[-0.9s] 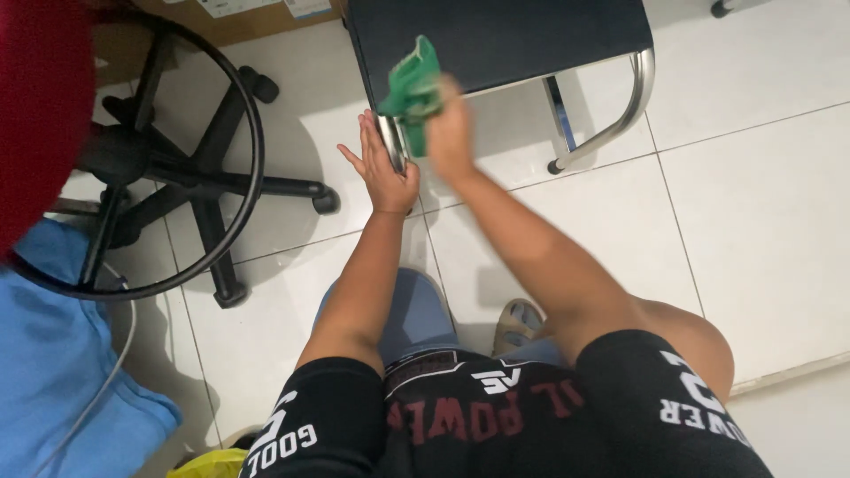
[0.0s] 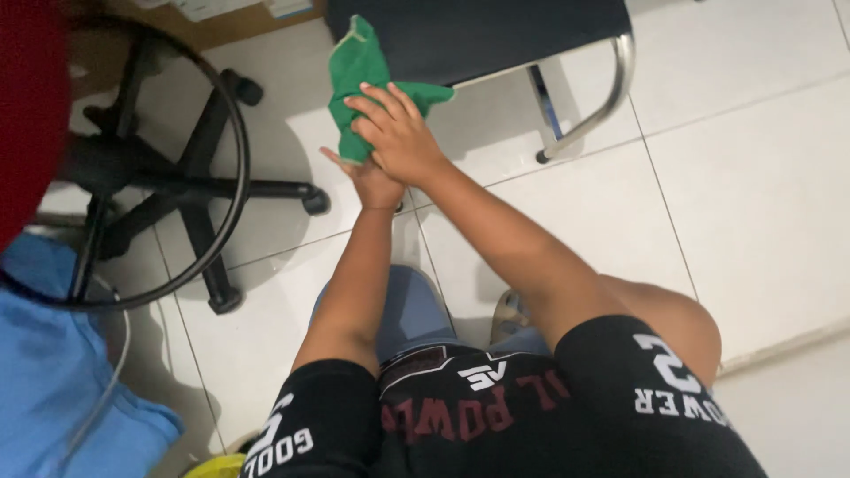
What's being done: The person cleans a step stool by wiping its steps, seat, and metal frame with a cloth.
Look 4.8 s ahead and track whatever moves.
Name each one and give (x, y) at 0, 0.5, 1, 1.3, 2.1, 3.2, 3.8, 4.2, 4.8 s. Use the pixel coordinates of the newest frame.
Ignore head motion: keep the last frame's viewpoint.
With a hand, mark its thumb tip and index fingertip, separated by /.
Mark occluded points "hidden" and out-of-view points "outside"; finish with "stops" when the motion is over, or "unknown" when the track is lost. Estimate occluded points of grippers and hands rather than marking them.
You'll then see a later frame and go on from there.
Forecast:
green cleaning cloth: (364, 82) (544, 49) (604, 110) (594, 135) (587, 66) (619, 99) (687, 223) (635, 190) (657, 170)
black and chrome step stool: (485, 46) (468, 63) (443, 82) (454, 74) (463, 77) (540, 85) (585, 127) (575, 112) (555, 116)
left hand: (406, 148)/(376, 117) (398, 161)/(352, 113) (402, 159)/(353, 111) (408, 161)/(360, 112) (448, 190)/(398, 161) (500, 156)/(511, 125) (452, 128)/(439, 77) (421, 130)/(418, 98) (417, 147)/(407, 118)
right hand: (376, 146)/(360, 129) (568, 84)/(568, 82) (595, 133)/(611, 107) (576, 150)/(594, 131) (603, 56)/(593, 50) (633, 147)/(637, 127) (676, 201)/(682, 192) (624, 184)/(638, 179) (657, 156)/(688, 146)

